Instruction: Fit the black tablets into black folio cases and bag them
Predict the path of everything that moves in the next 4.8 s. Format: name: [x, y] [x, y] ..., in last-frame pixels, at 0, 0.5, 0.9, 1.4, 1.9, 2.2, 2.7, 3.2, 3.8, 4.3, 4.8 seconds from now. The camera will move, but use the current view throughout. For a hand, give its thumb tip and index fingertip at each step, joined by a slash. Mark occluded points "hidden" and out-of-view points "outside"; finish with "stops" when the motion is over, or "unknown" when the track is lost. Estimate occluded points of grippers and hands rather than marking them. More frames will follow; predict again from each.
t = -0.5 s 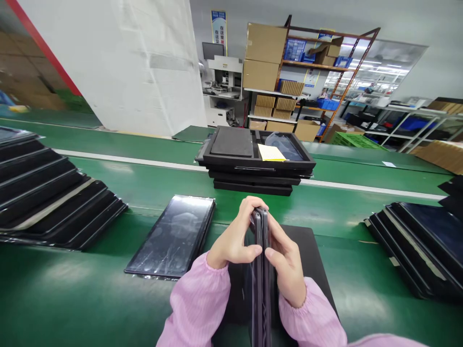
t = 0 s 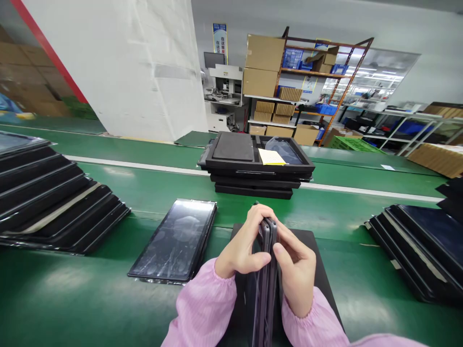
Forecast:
tablet in clear plastic wrap: [271, 282] [272, 285] [271, 285] [270, 285] [284, 277] [287, 278] [289, 279] [286, 284] [283, 287] [282, 274] [274, 234]
tablet in clear plastic wrap: [260, 284] [262, 287] [261, 287] [260, 287] [272, 288] [274, 290] [276, 290] [274, 288] [272, 287] [269, 277] [261, 247]
left hand: [276, 259]/[276, 224] [277, 258]/[276, 230] [273, 255]/[275, 231] [277, 255]/[275, 230] [271, 255]/[276, 224] [271, 256]/[277, 224] [275, 254]/[279, 225] [281, 251]/[277, 232] [277, 247]/[276, 232] [270, 244]/[280, 232] [236, 197]/[248, 208]
right hand: [270, 241]/[270, 223] [272, 245]/[271, 229] [270, 251]/[271, 229] [271, 253]/[272, 229] [282, 254]/[277, 225] [280, 254]/[276, 228] [279, 252]/[276, 229] [283, 246]/[277, 237] [279, 250]/[272, 233] [266, 269]/[271, 233] [267, 265]/[281, 237]

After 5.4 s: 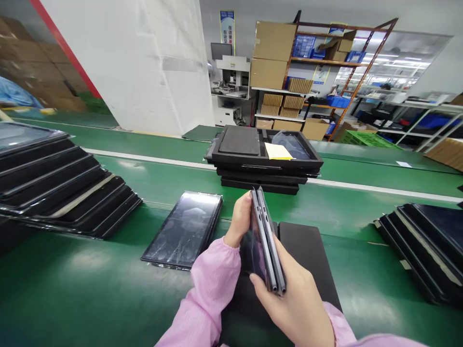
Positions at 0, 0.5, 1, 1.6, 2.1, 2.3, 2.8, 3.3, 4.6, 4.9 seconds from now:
tablet in clear plastic wrap: [271, 241] [273, 247] [272, 263] [274, 261] [276, 262] [276, 261] [275, 259] [281, 264] [282, 291] [284, 293]
tablet in clear plastic wrap: [259, 245] [261, 250] [260, 263] [262, 262] [263, 263] [262, 261] [261, 260] [265, 265] [268, 290] [269, 293]
left hand: [249, 194]/[257, 206] [253, 196]/[257, 209] [254, 204]/[262, 215] [256, 205]/[264, 216] [260, 206]/[266, 216] [260, 205]/[265, 216] [257, 202]/[262, 214] [263, 209]/[267, 218] [267, 238]/[271, 238] [269, 244]/[273, 241]
right hand: [261, 271]/[262, 228] [262, 289]/[259, 229] [273, 323]/[266, 249] [282, 284]/[267, 250] [278, 295]/[268, 248] [274, 313]/[265, 249] [270, 322]/[257, 245] [274, 300]/[265, 248] [283, 313]/[271, 269] [282, 312]/[272, 268]

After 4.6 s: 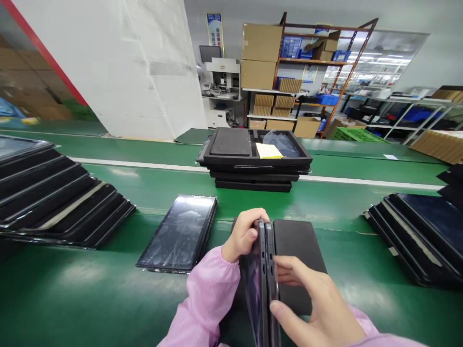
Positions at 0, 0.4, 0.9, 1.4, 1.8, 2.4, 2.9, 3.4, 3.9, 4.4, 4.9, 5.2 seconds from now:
tablet in clear plastic wrap: [273, 282] [274, 285] [277, 287] [280, 284] [285, 277] [270, 250] [250, 244] [252, 239] [251, 242] [253, 244] [256, 258] [257, 261]
tablet in clear plastic wrap: [259, 283] [260, 286] [262, 288] [265, 285] [269, 281] [256, 263] [241, 249] [243, 243] [242, 245] [244, 247] [246, 260] [247, 263]
left hand: [254, 233]/[262, 234] [257, 238]/[264, 237] [260, 245]/[265, 240] [265, 245]/[269, 240] [263, 237]/[274, 237] unknown
right hand: [274, 303]/[263, 264] [273, 302]/[263, 263] [273, 305]/[263, 263] [267, 297]/[262, 248] [267, 291]/[265, 242] [255, 301]/[260, 239] [258, 312]/[245, 249] [252, 300]/[241, 248] [251, 307]/[241, 252] [256, 289]/[244, 260] [254, 278]/[247, 228] [255, 281]/[247, 229]

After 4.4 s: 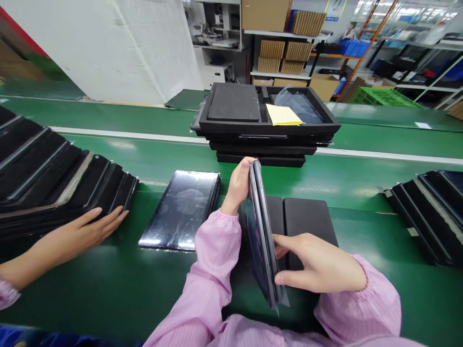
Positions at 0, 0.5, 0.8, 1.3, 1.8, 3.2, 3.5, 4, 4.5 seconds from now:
tablet in clear plastic wrap: [268, 233] [274, 255] [276, 259] [278, 262] [248, 260] [265, 221] [269, 227] [265, 230] [297, 251]
tablet in clear plastic wrap: [257, 236] [261, 255] [263, 259] [265, 262] [228, 264] hidden hidden hidden hidden
left hand: [246, 159]/[257, 169] [255, 172]/[267, 181] [258, 175]/[270, 184] [257, 178]/[272, 188] [212, 172]/[242, 194] [253, 249]/[252, 232] stops
right hand: [272, 282]/[255, 247] [270, 272]/[259, 213] [271, 276]/[259, 215] [272, 285]/[259, 218] [264, 231]/[261, 207] [239, 252]/[235, 262] [197, 306]/[205, 310] [303, 246]/[306, 236] [337, 265]/[324, 259]

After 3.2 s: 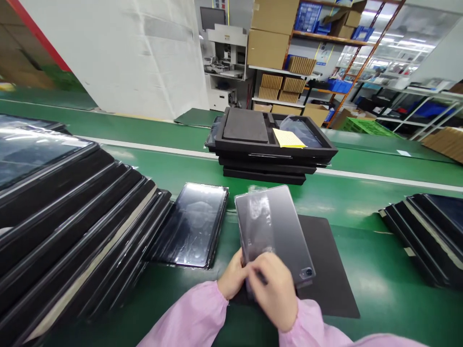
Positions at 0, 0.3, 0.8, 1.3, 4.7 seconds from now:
tablet in clear plastic wrap: [273, 236] [277, 242] [272, 245] [305, 267] [336, 252]
right hand: [251, 266]/[247, 278] [206, 329]/[214, 334] [312, 262]/[315, 252] [346, 281]/[332, 277] [298, 267]/[288, 255]

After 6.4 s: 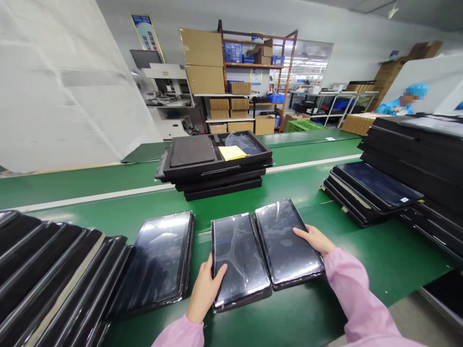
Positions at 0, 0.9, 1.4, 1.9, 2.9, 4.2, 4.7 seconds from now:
tablet in clear plastic wrap: [288, 241] [243, 254] [280, 256] [285, 278] hidden [377, 170] [379, 169]
tablet in clear plastic wrap: [239, 258] [244, 264] [277, 263] [281, 285] hidden [373, 177] [374, 177]
flat black folio case: [289, 248] [244, 260] [280, 259] [284, 281] hidden [375, 174] [376, 173]
flat black folio case: [241, 265] [244, 268] [276, 266] [279, 288] hidden [370, 181] [371, 180]
left hand: [224, 263]/[217, 252] [219, 258]/[222, 255] [267, 246]/[269, 236] unknown
right hand: [289, 227]/[290, 231] [250, 239]/[250, 239] [304, 229]/[306, 224] [305, 271]/[311, 266] unknown

